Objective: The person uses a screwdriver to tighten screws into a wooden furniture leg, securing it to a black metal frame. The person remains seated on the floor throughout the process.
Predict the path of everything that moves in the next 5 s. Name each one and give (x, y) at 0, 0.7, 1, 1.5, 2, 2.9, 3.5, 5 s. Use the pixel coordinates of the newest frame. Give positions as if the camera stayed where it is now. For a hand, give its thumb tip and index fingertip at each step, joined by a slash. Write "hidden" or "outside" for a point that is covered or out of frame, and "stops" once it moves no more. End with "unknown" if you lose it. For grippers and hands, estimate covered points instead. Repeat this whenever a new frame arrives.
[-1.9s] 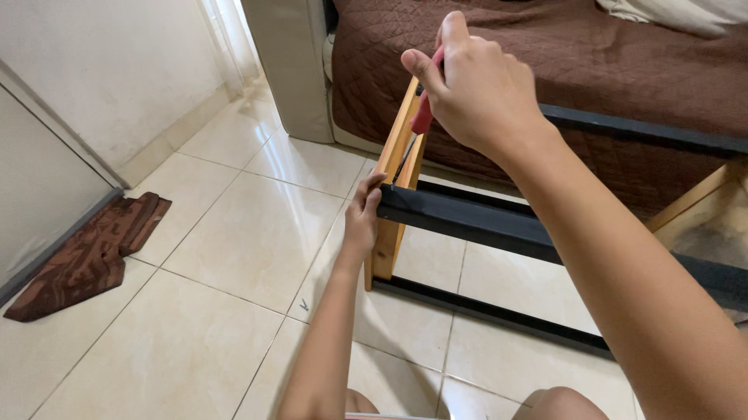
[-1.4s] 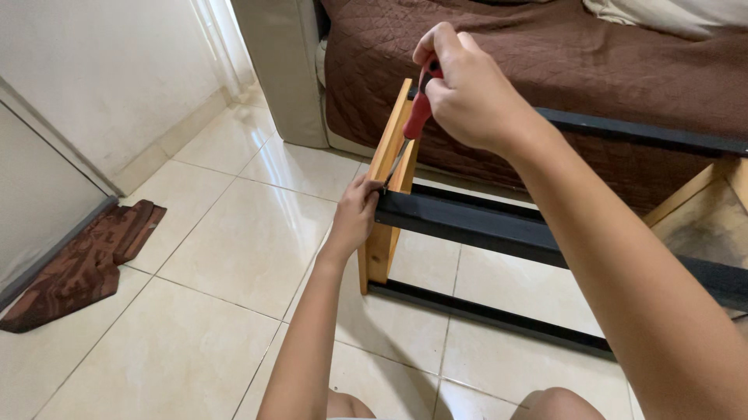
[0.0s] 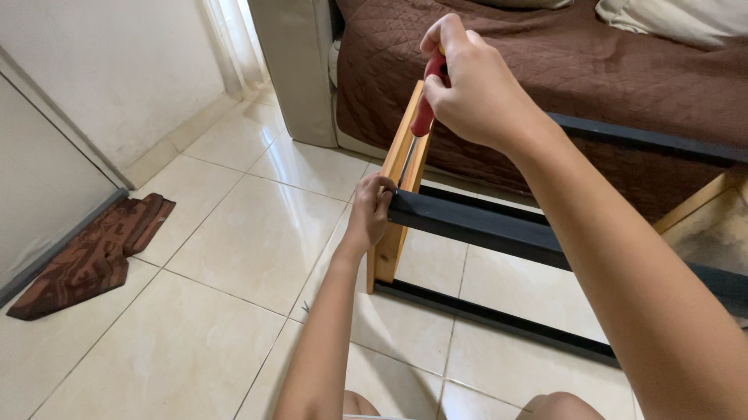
left hand: (388, 192)/(391, 188) (386, 191)/(393, 186) (386, 191)/(392, 188) (386, 191)/(391, 187) (397, 188)/(392, 183) (400, 190)/(389, 190) (406, 196)/(385, 190) (397, 192)/(391, 191)
right hand: (427, 75)/(429, 47) (415, 64)/(436, 58) (428, 76)/(436, 54) (422, 65)/(438, 40) (421, 86)/(428, 43) (428, 62)/(437, 50) (431, 81)/(442, 41) (425, 59)/(440, 38)

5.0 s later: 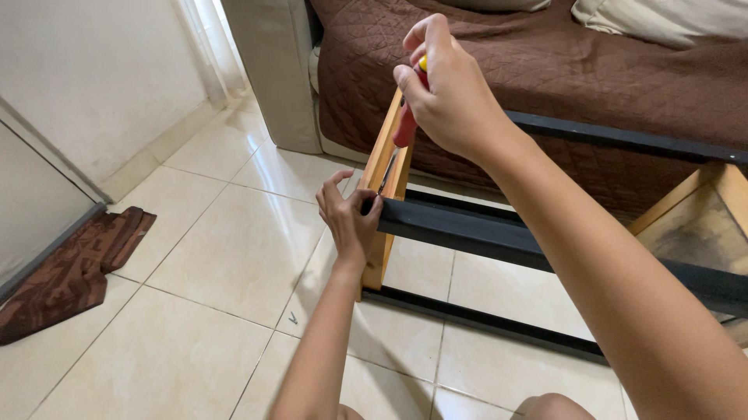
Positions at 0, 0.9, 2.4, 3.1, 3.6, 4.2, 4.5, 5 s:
red-handled screwdriver: (406, 127) (462, 148) (422, 351) (376, 350) (369, 340) (367, 339) (363, 337) (361, 335)
small metal screw: (378, 196) (337, 188) hidden hidden hidden hidden hidden hidden
left hand: (379, 199)/(373, 198) (337, 193)/(339, 186) (316, 279)/(308, 259) (375, 195)/(376, 169) (373, 199)/(386, 179) stops
right hand: (397, 67)/(411, 46) (525, 134)/(523, 136) (456, 379)/(443, 362) (376, 370)/(366, 348) (366, 360)/(360, 338) (364, 358)/(360, 338) (351, 356)/(356, 341) (346, 343)/(362, 334)

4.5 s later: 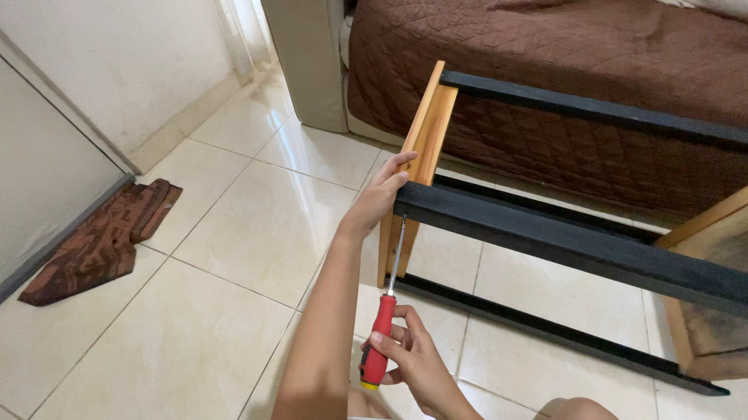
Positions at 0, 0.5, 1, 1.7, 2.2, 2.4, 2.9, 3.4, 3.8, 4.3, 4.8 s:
small metal screw: (406, 216) (406, 215) (405, 216) (405, 215) (416, 222) stops
left hand: (405, 176)/(417, 156) (404, 176)/(417, 157) (404, 177)/(416, 156) (405, 177)/(416, 155) (416, 185)/(426, 160) (418, 186)/(427, 162) (421, 187)/(425, 161) (411, 359)/(379, 327) (385, 340)/(372, 310) (408, 328)/(396, 319) (381, 320)/(367, 300)
right hand: (373, 331)/(377, 317) (367, 318)/(383, 311) (398, 306)/(375, 313) (381, 295)/(376, 307) (402, 313)/(375, 307) (407, 314)/(385, 316) (389, 307)/(402, 316) (416, 309)/(405, 314) (443, 282)/(445, 280) (456, 188)/(466, 209) (457, 188)/(467, 210)

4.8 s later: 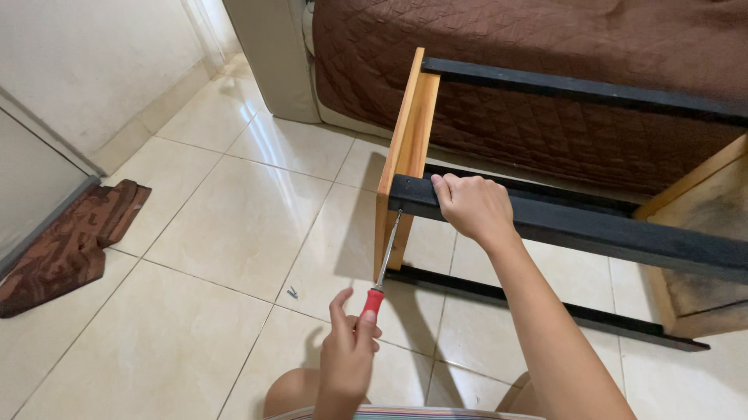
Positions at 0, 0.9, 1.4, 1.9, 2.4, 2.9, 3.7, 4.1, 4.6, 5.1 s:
red-handled screwdriver: (373, 302) (370, 302) (387, 319) (375, 308) stops
left hand: (369, 314)/(353, 295) (356, 301)/(364, 295) (399, 335)/(386, 325) (384, 317)/(372, 306) (386, 314)/(375, 302) (384, 315)/(374, 303) (384, 315)/(374, 305) (385, 314)/(373, 303) (385, 314)/(373, 304) (387, 311)/(379, 302)

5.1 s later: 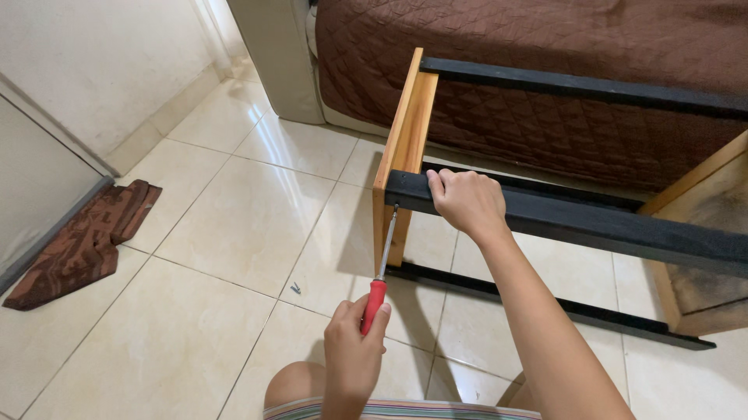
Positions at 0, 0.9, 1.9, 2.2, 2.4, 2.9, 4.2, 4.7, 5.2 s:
red-handled screwdriver: (375, 296) (363, 293) (364, 292) (358, 290) (366, 293) (365, 293) (368, 294) stops
left hand: (385, 303)/(378, 295) (348, 295)/(374, 297) (366, 303)/(365, 298) (360, 300)/(349, 295) (359, 293)/(375, 297) (370, 301)/(357, 303) (357, 289)/(382, 289) (374, 299)/(361, 293) (354, 289)/(382, 293)

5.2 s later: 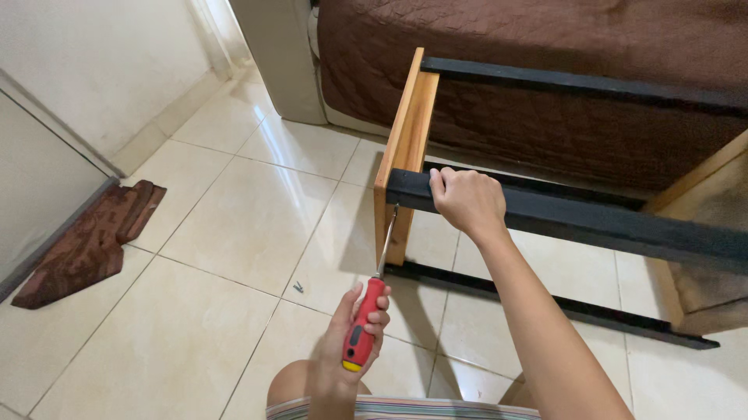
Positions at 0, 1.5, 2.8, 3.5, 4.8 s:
red-handled screwdriver: (372, 296) (384, 298) (380, 300) (390, 302) (383, 299)
left hand: (356, 288)/(384, 292) (393, 286)/(386, 291) (388, 299)/(371, 288) (402, 311)/(387, 298) (391, 300)/(383, 301)

